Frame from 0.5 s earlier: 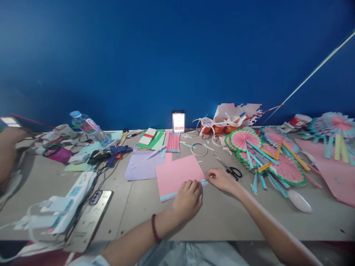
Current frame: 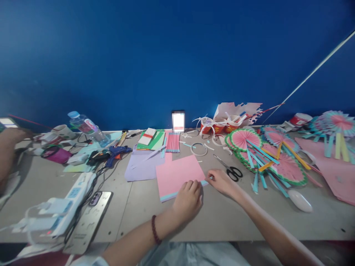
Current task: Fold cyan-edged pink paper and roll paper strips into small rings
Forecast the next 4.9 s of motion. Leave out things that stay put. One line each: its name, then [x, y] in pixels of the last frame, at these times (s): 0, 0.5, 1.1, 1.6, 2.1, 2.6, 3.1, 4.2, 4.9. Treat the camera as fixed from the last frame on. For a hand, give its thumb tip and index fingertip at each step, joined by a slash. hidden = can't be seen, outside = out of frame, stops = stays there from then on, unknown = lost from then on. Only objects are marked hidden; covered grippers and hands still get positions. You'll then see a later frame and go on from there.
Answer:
black-handled scissors: [230, 170] [230, 170] [230, 170] [230, 170] [230, 170] [230, 170] [230, 170] [230, 170] [222, 162]
left hand: [199, 196]/[202, 185] [201, 197]/[204, 183] [198, 194]/[202, 187] [202, 198]/[204, 184] [197, 192]/[200, 189] [202, 200]/[204, 184] [202, 201]/[202, 185] [197, 187]/[198, 180] [191, 186]/[199, 185]
right hand: [206, 178]/[208, 181] [206, 179]/[209, 181] [207, 179]/[209, 181] [207, 179]/[210, 181] [207, 176]/[210, 180] [213, 180]/[208, 178] [206, 179]/[206, 182] [212, 186]/[202, 182] [220, 160]/[219, 160]

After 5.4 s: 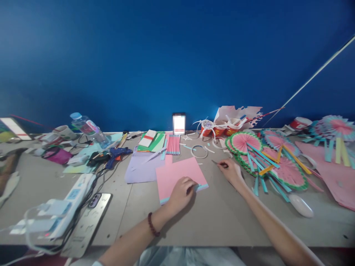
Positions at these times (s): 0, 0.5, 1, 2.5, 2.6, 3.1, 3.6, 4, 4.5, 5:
black-handled scissors: [222, 166] [230, 173] stops
left hand: [191, 190]/[199, 187] [192, 186]/[198, 184] [190, 187]/[196, 175] [194, 186]/[193, 178] stops
right hand: [219, 164]/[219, 165] [213, 166]/[213, 167] [199, 183]/[200, 184] [197, 186]/[194, 175] [197, 185]/[195, 175] [198, 186]/[195, 178] [200, 184]/[198, 184] [201, 186]/[199, 186] [198, 183]/[198, 186] [199, 182]/[199, 187]

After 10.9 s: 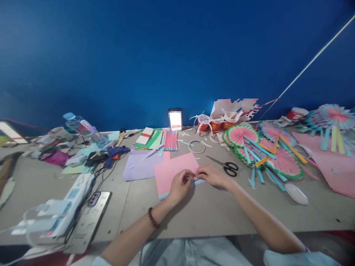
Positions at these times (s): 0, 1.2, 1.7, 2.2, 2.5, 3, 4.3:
left hand: [190, 180]/[194, 177] [193, 177]/[190, 173] [193, 177]/[191, 173] [193, 177]/[190, 172] [192, 178]/[191, 172] [191, 187]/[196, 172] [191, 190]/[198, 180]
right hand: [198, 176]/[197, 180] [197, 178]/[195, 181] [196, 178]/[195, 182] [197, 177]/[196, 180] [203, 167]/[200, 169] [220, 154]/[216, 155] [204, 171]/[203, 172]

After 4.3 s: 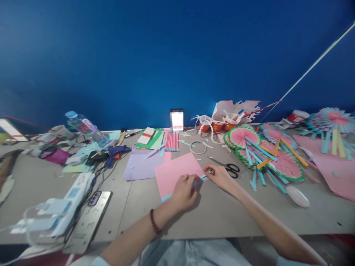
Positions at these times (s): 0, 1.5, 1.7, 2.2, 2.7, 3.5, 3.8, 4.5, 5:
pink paper sheet with cyan edge: [177, 173] [178, 173] [178, 173] [179, 173] [179, 172] [179, 173] [178, 172] [200, 162] [189, 191]
left hand: [192, 191]/[199, 181] [197, 195]/[205, 182] [196, 195]/[205, 181] [197, 193]/[204, 187] [197, 194]/[203, 189] [199, 188]/[201, 184] [198, 186]/[202, 181] [193, 164]/[195, 168] [183, 156]/[180, 162]
right hand: [206, 172]/[204, 173] [208, 174]/[205, 176] [208, 174]/[205, 176] [208, 174]/[206, 175] [200, 175]/[204, 167] [214, 173]/[207, 170] [210, 173]/[206, 175] [215, 161]/[210, 157] [230, 170]/[229, 170]

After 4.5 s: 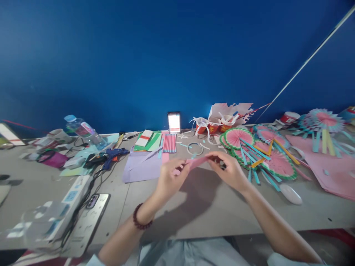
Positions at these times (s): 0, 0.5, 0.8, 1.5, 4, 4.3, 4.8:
pink paper sheet with cyan edge: [195, 163] [186, 191] [184, 195] [184, 197] [182, 202] stops
black-handled scissors: [222, 166] [224, 168] [225, 167] [213, 166] [201, 173] [201, 173] [206, 167]
left hand: [189, 164]/[190, 168] [180, 157]/[177, 163] [182, 163]/[180, 169] [181, 164]/[179, 169] [181, 166]/[178, 173] [182, 167]/[180, 173] [182, 166]/[181, 170]
right hand: [210, 161]/[205, 157] [226, 170]/[225, 170] [230, 170]/[226, 168] [212, 167]/[211, 168] [201, 177]/[202, 177] [200, 177]/[202, 178] [203, 168]/[205, 171]

